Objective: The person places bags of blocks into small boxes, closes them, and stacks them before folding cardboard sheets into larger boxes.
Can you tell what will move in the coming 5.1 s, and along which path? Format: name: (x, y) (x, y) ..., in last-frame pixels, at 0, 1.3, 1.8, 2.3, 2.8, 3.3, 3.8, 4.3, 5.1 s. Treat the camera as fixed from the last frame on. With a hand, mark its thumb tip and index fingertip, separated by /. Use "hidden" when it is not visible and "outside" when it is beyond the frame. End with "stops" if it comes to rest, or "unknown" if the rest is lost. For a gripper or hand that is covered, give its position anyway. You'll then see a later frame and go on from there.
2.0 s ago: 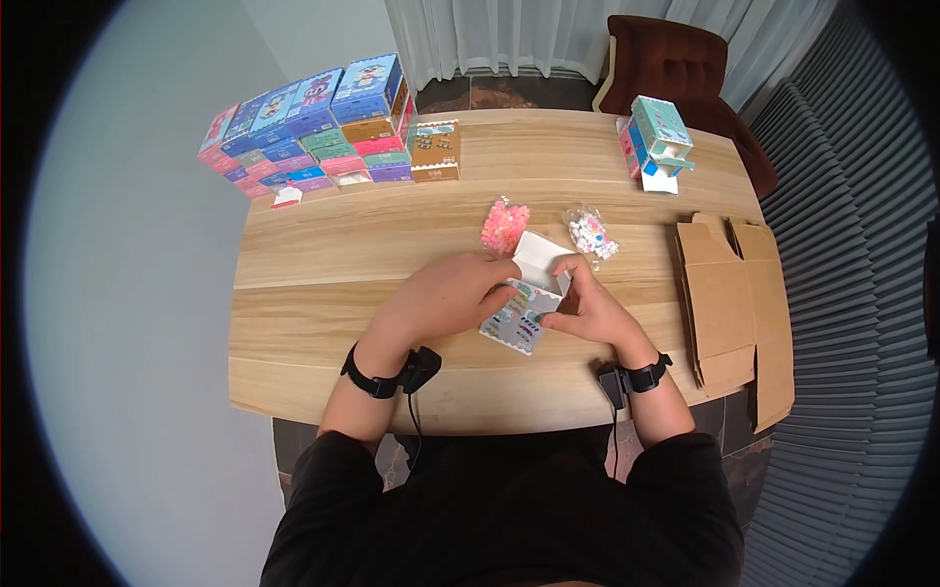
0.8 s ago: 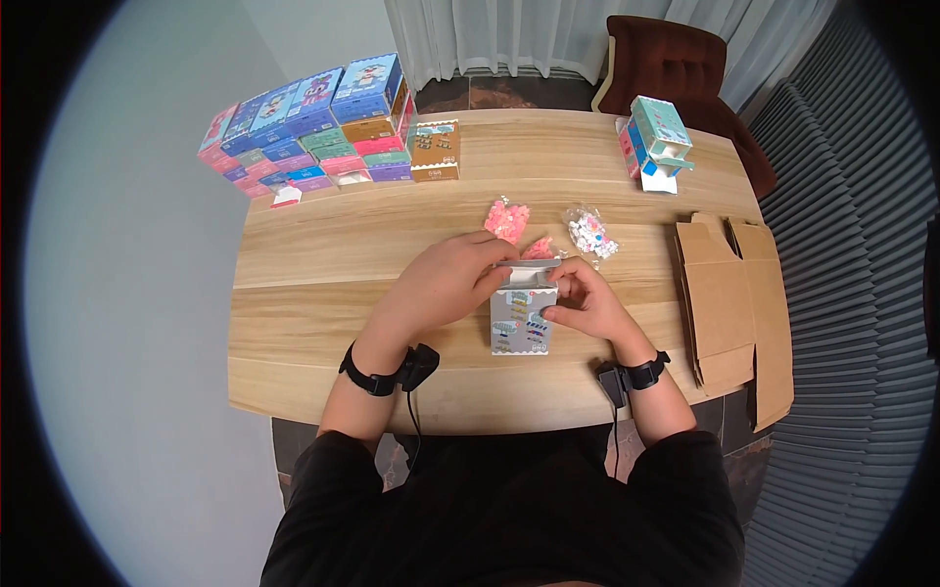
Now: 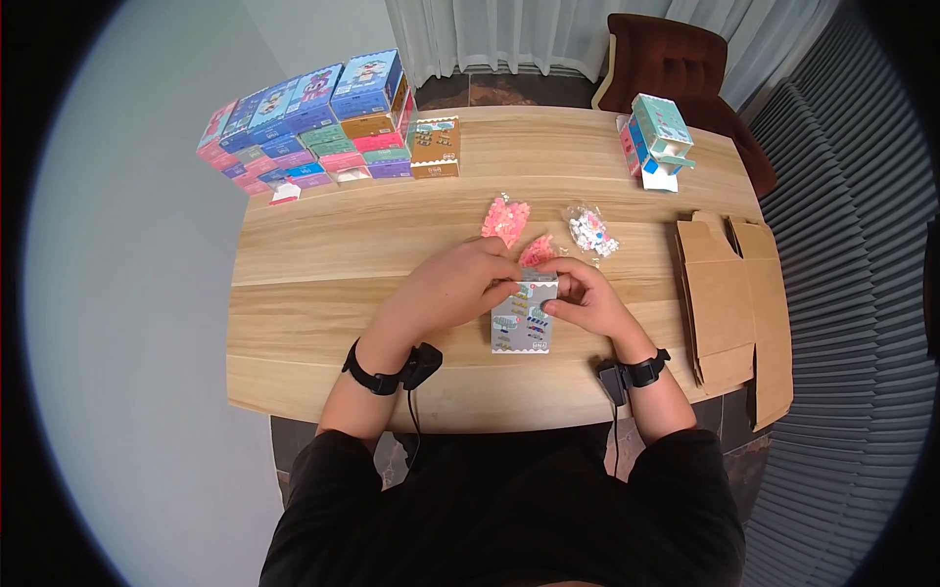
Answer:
gray patterned small box: (523, 313) (526, 242) (459, 122) (442, 133) (433, 134) stops
mint green small box: (662, 125) (662, 125) (662, 125) (662, 125) (662, 125) (662, 125) (662, 125) (662, 126) (567, 204)
left hand: (510, 291)/(513, 282) (381, 221)/(372, 244) (387, 225)/(374, 248) (389, 226)/(376, 247) (390, 224)/(377, 246) (390, 223)/(376, 246) (391, 223)/(379, 245) (391, 222)/(380, 245) (403, 231)/(409, 241)
right hand: (548, 312)/(540, 271) (541, 255)/(542, 205) (475, 111)/(476, 116) (444, 143)/(461, 128) (429, 147)/(464, 123) (441, 153)/(458, 131) (553, 186)/(554, 163) (653, 169)/(670, 156) (611, 213)/(609, 201)

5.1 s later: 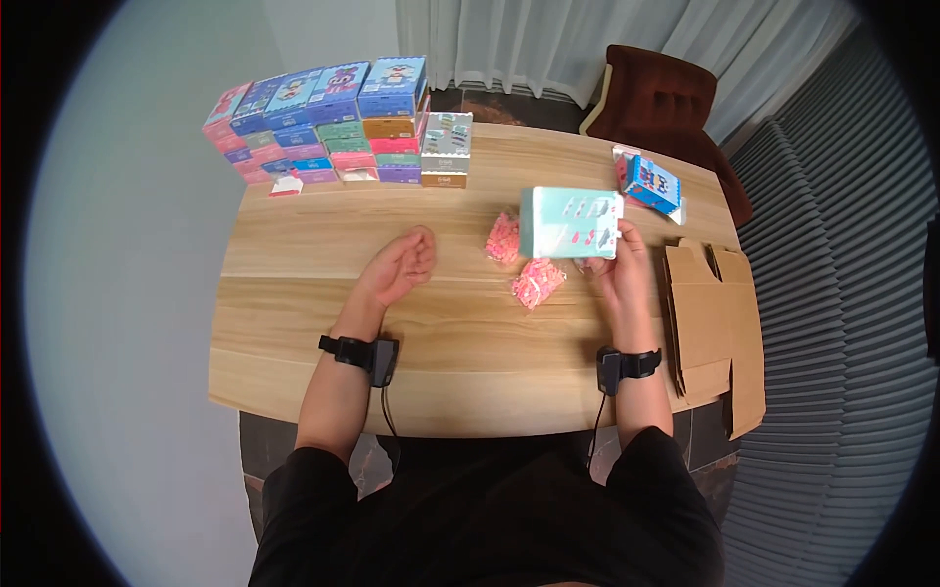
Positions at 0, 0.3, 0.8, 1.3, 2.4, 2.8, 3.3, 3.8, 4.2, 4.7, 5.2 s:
mint green small box: (570, 223) (520, 265) (500, 273) (566, 251) (506, 316) (499, 323) (498, 325) (494, 324) (495, 321) (497, 319) (503, 318)
bag of pink blocks: (504, 239) (504, 239) (504, 239) (504, 239) (494, 208) (529, 247) (536, 254) (507, 238) (520, 251) (524, 257) (517, 269)
left hand: (418, 235)/(423, 245) (449, 282)/(465, 273) (468, 305)/(483, 285) (485, 276)/(486, 266) (493, 222)/(482, 182) (529, 269)/(515, 232) (536, 280)/(518, 240) (505, 259)/(489, 222) (511, 264)/(492, 237) (510, 266)/(499, 235) (505, 264)/(508, 244)
right hand: (612, 234)/(612, 224) (568, 257)/(561, 247) (542, 283)/(532, 255) (602, 248)/(594, 230) (525, 316)/(539, 277) (516, 321)/(526, 262) (514, 322)/(519, 262) (511, 322)/(530, 287) (511, 316)/(529, 280) (515, 311)/(530, 272) (522, 302)/(536, 254)

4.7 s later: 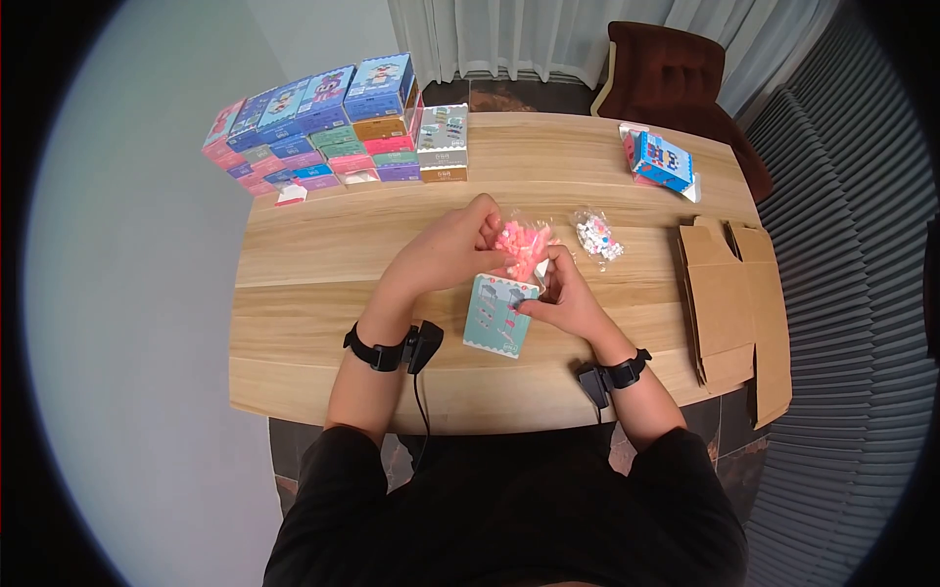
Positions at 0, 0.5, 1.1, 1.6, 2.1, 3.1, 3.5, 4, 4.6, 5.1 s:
mint green small box: (501, 314) (507, 312) (514, 297) (512, 297) (512, 300) (523, 279) (523, 255) (523, 243) (520, 239) (469, 123)
left hand: (507, 259)/(495, 227) (503, 257)/(505, 236) (490, 251)/(493, 228) (496, 257)/(497, 250) (503, 260)/(505, 254) (506, 251)/(514, 240) (500, 221)/(501, 214) (438, 189)/(453, 194) (422, 217)/(420, 230) (431, 221)/(428, 235)
right hand: (519, 304)/(532, 263) (526, 294)/(537, 244) (534, 284)/(544, 259) (532, 283)/(544, 261) (530, 286)/(548, 258) (555, 260)/(561, 244) (544, 269)/(548, 239) (550, 257)/(551, 237) (546, 253)/(547, 230) (485, 120)/(493, 126)

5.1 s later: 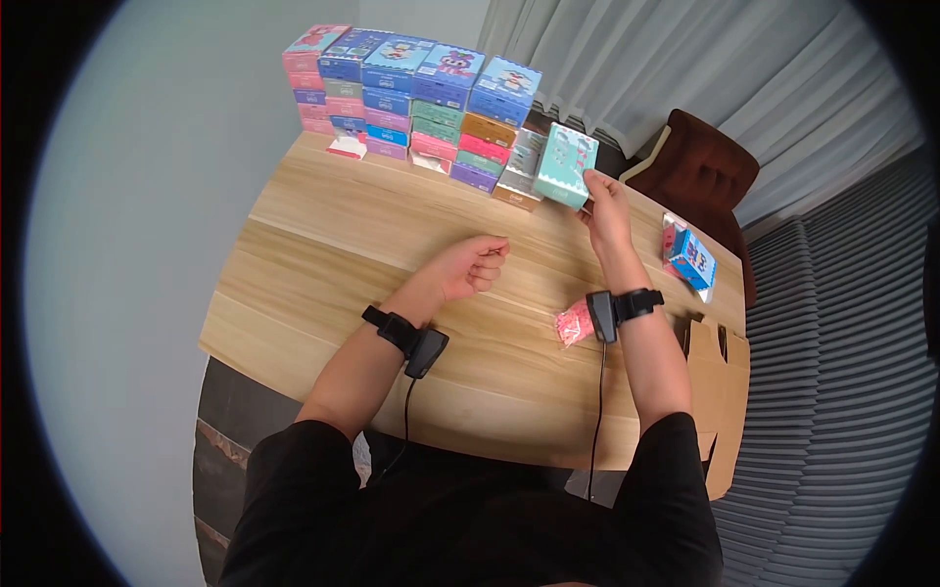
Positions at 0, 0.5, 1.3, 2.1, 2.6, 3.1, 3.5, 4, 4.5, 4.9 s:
mint green small box: (567, 166) (545, 152) stops
bright blue small box: (693, 261) (693, 261) (693, 261) (695, 259) (693, 259) (698, 263) (607, 320) (615, 350) (592, 342) (577, 352)
bag of pink and cream blocks: (574, 323) (574, 323) (574, 323) (574, 323) (574, 323) (574, 323) (574, 323) (574, 323) (568, 314) (557, 296)
left hand: (503, 241)/(497, 254) (506, 246)/(498, 258) (508, 246)/(503, 258) (508, 245)/(504, 259) (508, 245)/(505, 259) (509, 245)/(505, 259) (511, 247)/(508, 260) (537, 290)/(535, 298) (570, 334)/(576, 305) (558, 312)/(562, 292)
right hand: (587, 172)/(587, 179) (556, 161)/(553, 162) (600, 237)/(595, 218) (710, 276)/(718, 276) (698, 266)/(716, 268) (722, 278)/(721, 279) (652, 321)/(656, 321) (665, 319)/(662, 324) (641, 322)/(640, 322) (620, 336)/(621, 340)

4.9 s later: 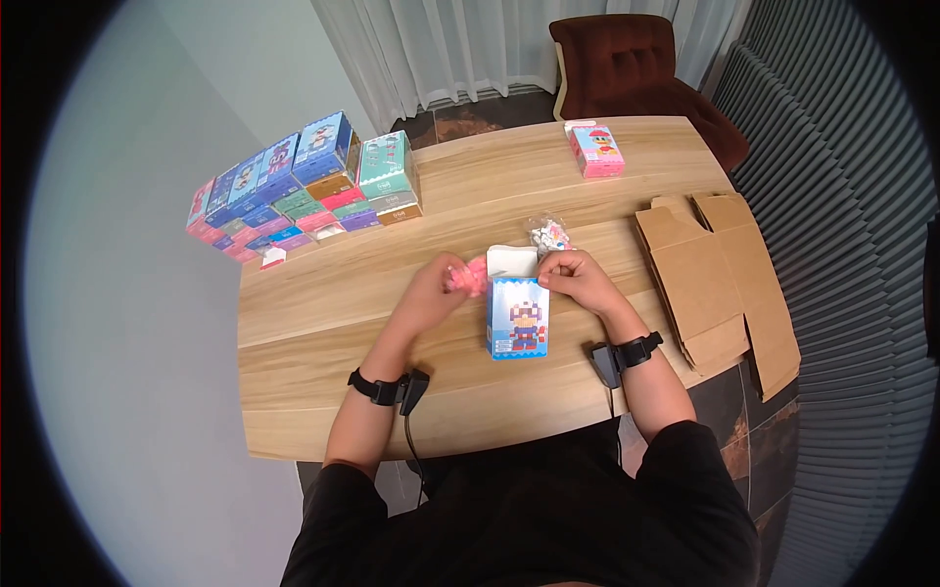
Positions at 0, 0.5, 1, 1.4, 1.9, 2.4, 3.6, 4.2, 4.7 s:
bright blue small box: (519, 316) (501, 345) (492, 349) (491, 351) (489, 333) (482, 295) (473, 296) (470, 297) (466, 307)
bag of pink and cream blocks: (468, 276) (478, 278) (468, 290) (481, 302) (488, 293) (494, 284) (487, 286) (481, 289) (480, 290)
left hand: (468, 292)/(462, 272) (458, 276)/(455, 247) (453, 283)/(452, 265) (468, 298)/(474, 285) (483, 323)/(493, 307) (474, 302)/(463, 274) (460, 308)/(470, 282) (463, 309)/(461, 293) (467, 315)/(461, 296)
right hand: (538, 280)/(542, 283) (518, 305)/(519, 303) (518, 310)/(517, 305) (518, 313)/(519, 307) (525, 297)/(528, 293) (526, 295)/(531, 282) (511, 301)/(516, 263) (509, 305)/(501, 281) (506, 311)/(497, 284)

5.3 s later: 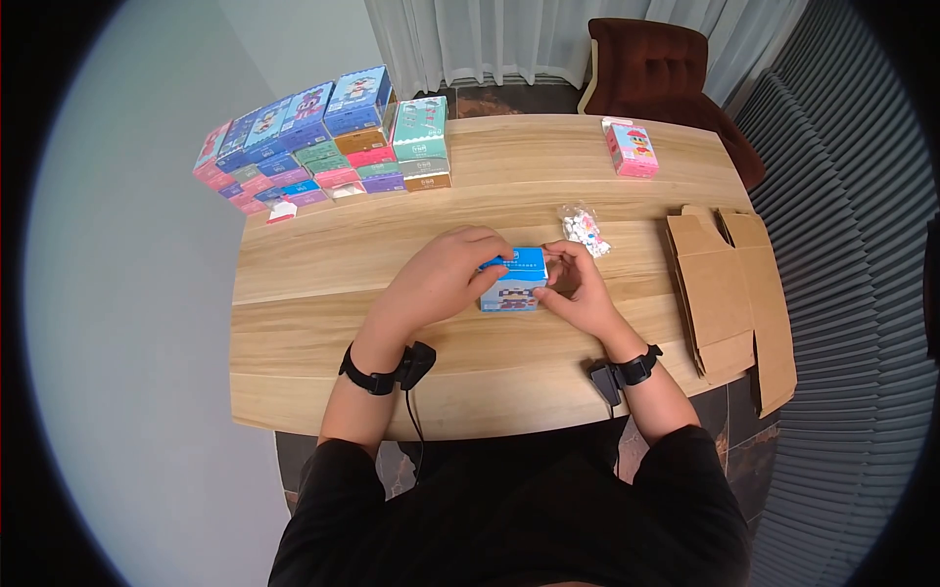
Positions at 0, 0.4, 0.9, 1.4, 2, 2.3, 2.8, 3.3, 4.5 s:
bright blue small box: (513, 282) (512, 281) (512, 279) (512, 279) (508, 271) (485, 234) (421, 108) (399, 117) (399, 112)
left hand: (498, 271)/(504, 256) (502, 261)/(504, 252) (502, 265)/(501, 256) (499, 278)/(504, 264) (393, 241)/(397, 245) (396, 238)/(393, 255) (401, 242)/(399, 263) stops
right hand: (535, 293)/(546, 248) (536, 292)/(545, 247) (535, 291)/(543, 246) (526, 306)/(526, 268) (528, 298)/(529, 269) (517, 255)/(515, 224) (458, 96)/(466, 109) (434, 98)/(443, 111) (625, 156)/(650, 151)

